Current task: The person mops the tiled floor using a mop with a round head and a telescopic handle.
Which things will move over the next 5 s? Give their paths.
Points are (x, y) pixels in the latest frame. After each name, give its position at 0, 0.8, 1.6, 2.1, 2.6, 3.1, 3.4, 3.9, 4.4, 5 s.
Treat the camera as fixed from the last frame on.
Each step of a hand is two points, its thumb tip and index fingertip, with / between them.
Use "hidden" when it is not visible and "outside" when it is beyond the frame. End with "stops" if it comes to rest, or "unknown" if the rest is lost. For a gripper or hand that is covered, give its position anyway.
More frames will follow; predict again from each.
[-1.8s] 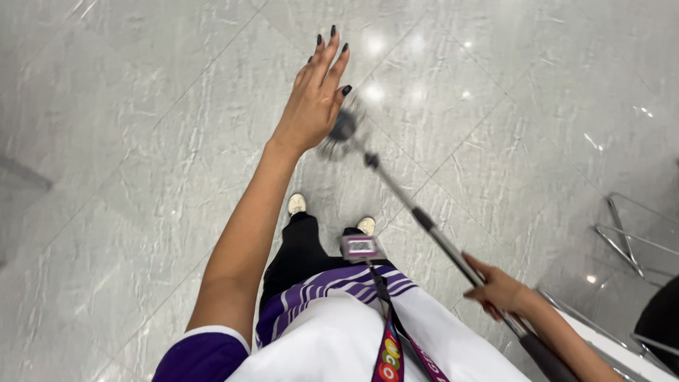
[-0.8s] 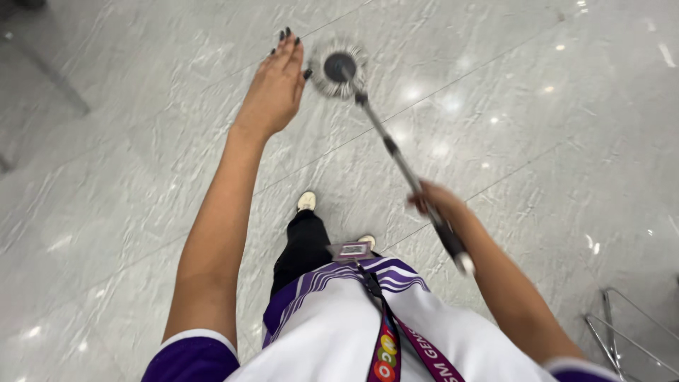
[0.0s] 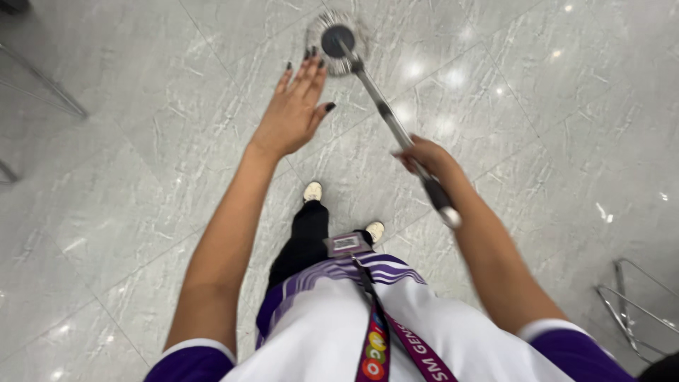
round-head mop with telescopic handle: (383, 109) (436, 210) (450, 202) (451, 158) (442, 171) (459, 216) (437, 142) (439, 224) (404, 122) (444, 201)
left hand: (327, 104)/(322, 65) (374, 110)/(379, 77) (368, 84)/(376, 56) (368, 134)/(377, 111) (366, 105)/(371, 73) (407, 112)/(417, 85) (392, 125)/(400, 95) (394, 111)/(403, 79) (368, 90)/(375, 57) (371, 77)/(374, 38)
right hand: (394, 153)/(410, 135) (451, 277)/(460, 250) (470, 270)/(475, 242) (469, 213)/(466, 187) (446, 226)/(452, 201) (476, 282)/(481, 250) (448, 196)/(449, 169) (467, 298)/(466, 258) (425, 170)/(425, 144) (470, 268)/(477, 239)

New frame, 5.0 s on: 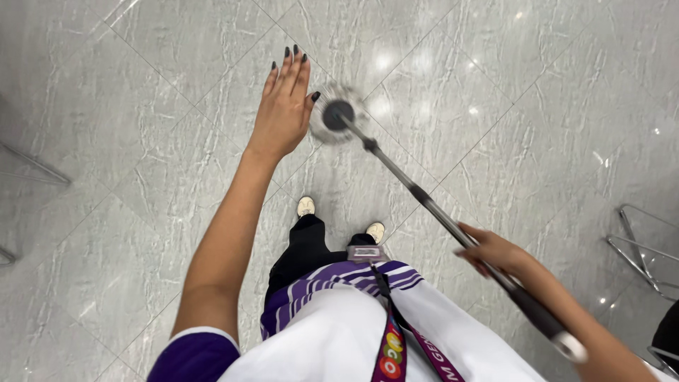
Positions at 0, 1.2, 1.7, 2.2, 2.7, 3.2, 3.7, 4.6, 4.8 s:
round-head mop with telescopic handle: (419, 194) (434, 229) (378, 137) (421, 205) (386, 131) (406, 186) (365, 102) (411, 135) (381, 103)
left hand: (311, 98)/(304, 62) (302, 109)/(304, 74) (305, 103)/(292, 62) (306, 70)/(298, 48) unknown
right hand: (457, 255)/(460, 223) (469, 302)/(470, 264) (399, 183)/(399, 157) (447, 263)/(451, 234) (398, 174)/(397, 161) (428, 240)/(429, 227) (377, 140)/(384, 145) (436, 178)/(438, 179) (397, 144)/(402, 144)

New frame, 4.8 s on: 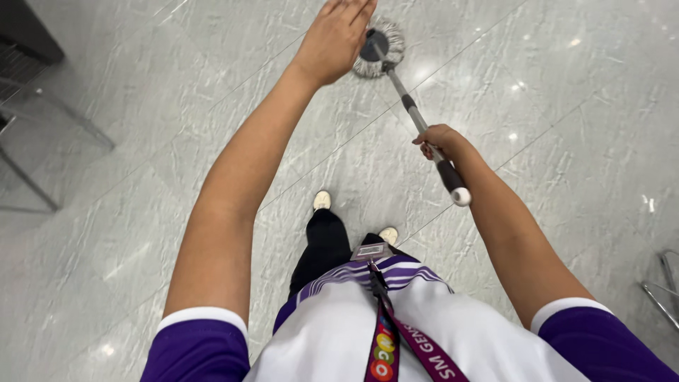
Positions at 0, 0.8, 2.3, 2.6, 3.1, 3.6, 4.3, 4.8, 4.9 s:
round-head mop with telescopic handle: (408, 102) (432, 140) (401, 121) (420, 173) (410, 68) (477, 158) (436, 73) (452, 157) (443, 143)
left hand: (364, 33)/(371, 4) (369, 25)/outside outside outside outside outside outside outside outside
right hand: (418, 145)/(423, 145) (458, 191)/(458, 180) (416, 169)/(417, 166) (438, 233)/(446, 213) (421, 113)/(426, 112) (509, 217)/(511, 198) (453, 118)/(453, 114) (477, 219)/(482, 201) (461, 199)/(464, 185)

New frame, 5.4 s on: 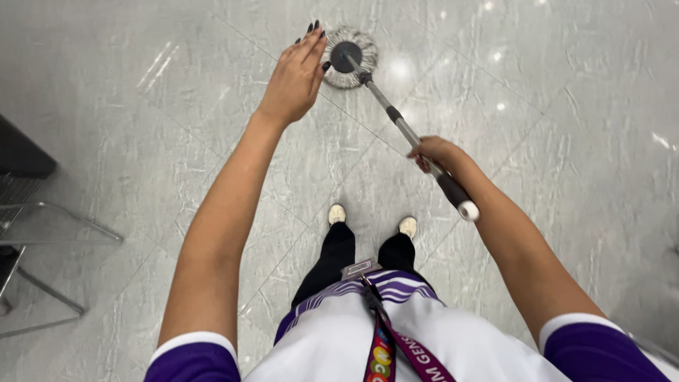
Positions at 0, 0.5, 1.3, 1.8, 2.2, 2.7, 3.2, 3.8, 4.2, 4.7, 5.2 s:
round-head mop with telescopic handle: (394, 114) (457, 217) (461, 168) (442, 129) (406, 90) (473, 187) (408, 92) (476, 181) (411, 94) (460, 176) (443, 152)
left hand: (321, 68)/(323, 40) (414, 63)/(427, 34) (370, 52)/(374, 21) (359, 61)/(358, 33) (328, 83)/(325, 53) (378, 46)/(383, 12) (349, 37)/(351, 9) (381, 39)/(380, 10) (380, 52)/(384, 25) (423, 60)/(433, 33) (382, 41)/(376, 1)
right hand: (409, 158)/(413, 156) (475, 282)/(480, 276) (490, 222)/(492, 208) (469, 175)/(467, 164) (423, 130)/(426, 125) (511, 249)/(506, 221) (423, 128)/(426, 124) (522, 237)/(514, 209) (433, 129)/(433, 128) (503, 235)/(491, 207) (475, 202)/(470, 179)

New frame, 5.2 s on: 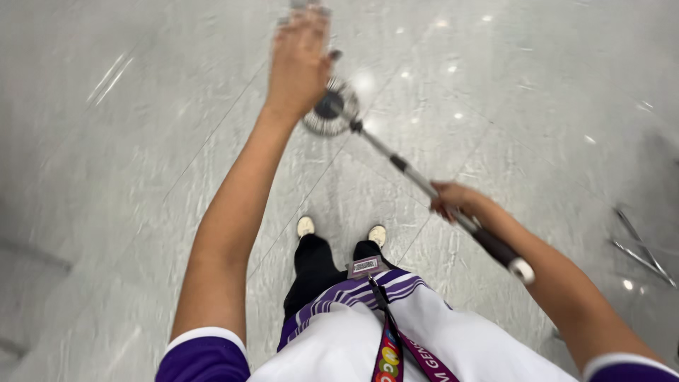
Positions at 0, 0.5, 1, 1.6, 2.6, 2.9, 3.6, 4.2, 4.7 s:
round-head mop with telescopic handle: (399, 162) (401, 156) (391, 130) (415, 191) (396, 190) (396, 193) (358, 173) (307, 138) (352, 203)
left hand: (329, 60)/(320, 22) (270, 89)/(260, 64) (250, 59)/(238, 33) (263, 43)/(257, 18) (257, 57)/(249, 30) (262, 62)/(257, 34) (181, 106)/(164, 81) (164, 149)/(146, 129) (143, 108)/(127, 84)
right hand: (431, 209)/(426, 187) (432, 203)/(426, 184) (415, 171)/(410, 163) (453, 247)/(447, 217) (437, 245)/(428, 216) (434, 245)/(429, 215) (404, 217)/(392, 189) (342, 165)/(339, 153) (402, 244)/(396, 211)

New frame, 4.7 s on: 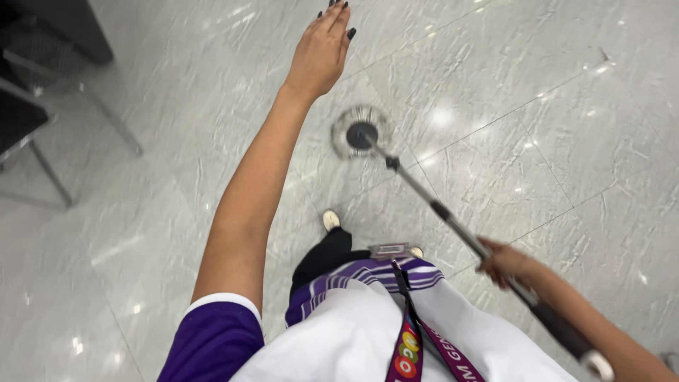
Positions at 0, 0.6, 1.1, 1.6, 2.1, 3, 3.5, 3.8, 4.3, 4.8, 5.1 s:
round-head mop with telescopic handle: (440, 210) (387, 109) (476, 146) (432, 64) (457, 128) (466, 97) (455, 196) (447, 132) (476, 241) (497, 227) (473, 179)
left hand: (345, 36)/(345, 10) (289, 18)/outside (317, 4)/outside (344, 11)/outside outside (398, 13)/outside (444, 27)/(460, 2) (451, 58)/(465, 32) (494, 135)/(513, 114) (545, 184)/(567, 168) (522, 162)/(543, 145)
right hand: (475, 269)/(478, 237) (410, 145)/(406, 135) (518, 196)/(514, 173) (453, 98)/(449, 93) (476, 174)/(477, 159) (476, 138)/(475, 134) (465, 254)/(474, 234) (452, 171)/(451, 167) (489, 307)/(494, 278) (506, 279)/(500, 266) (464, 216)/(464, 210)

